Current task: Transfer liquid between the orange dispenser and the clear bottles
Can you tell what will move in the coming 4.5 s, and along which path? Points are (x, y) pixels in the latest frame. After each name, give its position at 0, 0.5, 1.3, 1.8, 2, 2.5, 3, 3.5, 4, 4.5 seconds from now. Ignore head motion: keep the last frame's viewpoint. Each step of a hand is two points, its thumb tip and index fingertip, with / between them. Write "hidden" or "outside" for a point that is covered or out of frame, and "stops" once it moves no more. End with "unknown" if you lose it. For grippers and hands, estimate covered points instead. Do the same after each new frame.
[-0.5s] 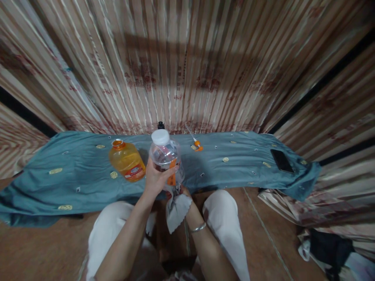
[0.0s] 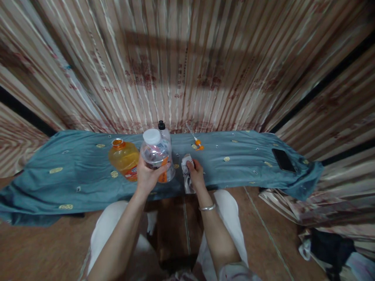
clear bottle with white cap and orange label: (156, 155) (164, 156) (206, 151) (222, 136) stops
white wiping cloth: (187, 173) (186, 171) (181, 165) (181, 165) (181, 165) (181, 165) (181, 165) (178, 172) (165, 172) (175, 175)
left hand: (171, 163)/(155, 149) (176, 165)/(161, 149) (201, 177)/(188, 150) (191, 182)/(189, 164) (189, 181)/(187, 164) (188, 181)/(187, 164) (187, 183)/(186, 166) (175, 190)/(176, 176) (144, 190)/(142, 180) (167, 165)/(156, 149)
right hand: (187, 161)/(186, 161) (169, 178)/(172, 155) (196, 163)/(205, 158) (212, 145)/(223, 144) (211, 143)/(222, 143) (211, 143)/(222, 141) (217, 151)/(225, 147) (181, 172)/(176, 171) (162, 185)/(161, 177) (163, 136)/(167, 125)

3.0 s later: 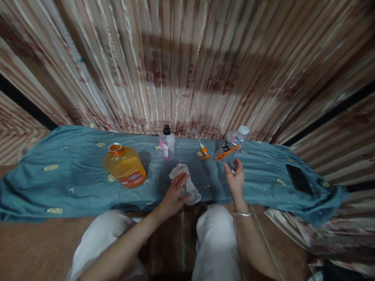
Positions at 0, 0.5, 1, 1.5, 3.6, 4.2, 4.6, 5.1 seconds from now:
white wiping cloth: (185, 183) (181, 185) (166, 182) (176, 186) (169, 179) (176, 179) (172, 179) (167, 179)
clear bottle with pink label: (168, 146) (168, 146) (168, 146) (168, 146) (180, 224) (178, 228) (178, 231) (179, 226)
black pump cap: (167, 130) (167, 130) (167, 130) (167, 130) (197, 207) (197, 214) (198, 219) (201, 216)
left hand: (189, 196)/(190, 177) (175, 205)/(178, 188) (139, 204)/(139, 190) (169, 174)/(158, 155) (182, 249)/(180, 204) (182, 252)/(179, 205) (182, 254)/(180, 208) (184, 250)/(183, 205)
right hand: (226, 162)/(234, 158) (183, 181)/(178, 180) (161, 195)/(161, 186) (167, 142)/(173, 129) (167, 185)/(171, 191) (180, 163)/(181, 168) unknown

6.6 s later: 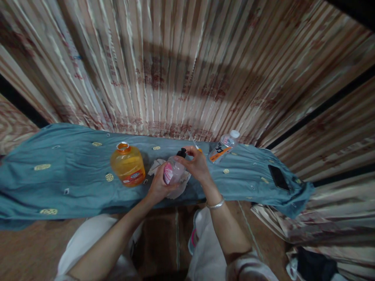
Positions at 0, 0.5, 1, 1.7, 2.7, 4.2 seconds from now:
right hand: (175, 155)/(180, 153) (174, 158)/(179, 151) (176, 158)/(184, 154) (177, 160)/(183, 155) (182, 159)/(185, 158) unknown

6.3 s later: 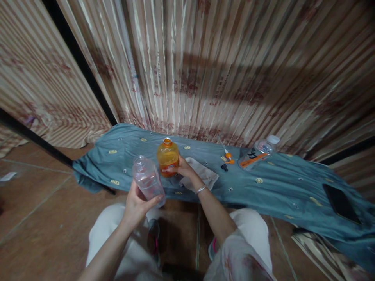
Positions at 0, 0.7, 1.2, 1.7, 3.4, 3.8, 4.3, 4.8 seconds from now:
clear bottle with pink label: (149, 181) (137, 181) (140, 175) (147, 175) (196, 156) (198, 157) (200, 157) hidden
orange dispenser bottle: (168, 158) (175, 162) (182, 166) (183, 166) (224, 169) (225, 172) (228, 172) (222, 170)
left hand: (164, 192)/(151, 173) (154, 191)/(139, 174) (158, 187)/(142, 169) (165, 186)/(148, 168) (202, 170)/(192, 150) stops

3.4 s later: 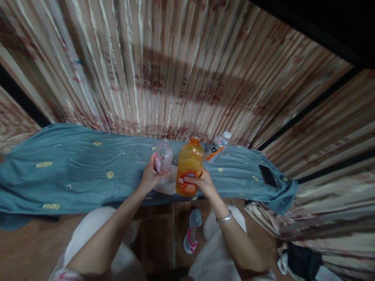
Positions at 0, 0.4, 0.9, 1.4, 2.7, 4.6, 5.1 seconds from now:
clear bottle with pink label: (163, 158) (166, 159) (168, 158) hidden (130, 151) (163, 157) (166, 162)
orange dispenser bottle: (190, 168) (191, 170) (193, 170) (187, 169) hidden (206, 164) (206, 167)

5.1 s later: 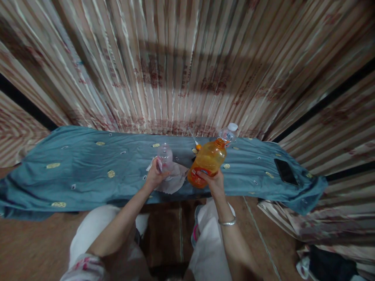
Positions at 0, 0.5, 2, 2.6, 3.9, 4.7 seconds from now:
clear bottle with white cap and orange label: (227, 137) (227, 137) (224, 146) (130, 164) (131, 161) (131, 161)
orange dispenser bottle: (207, 164) (205, 165) (154, 214) hidden (175, 209) (180, 197)
orange pump with long tube: (198, 147) (198, 147) (198, 147) (198, 147) (198, 146) (239, 163)
left hand: (171, 171)/(162, 160) (171, 173)/(162, 158) (166, 237)/(154, 220) unknown
right hand: (196, 171)/(205, 163) (195, 172)/(203, 164) (219, 148)/(234, 136) (121, 172)/(135, 146) (197, 150)/(203, 147) (242, 165)/(237, 162)

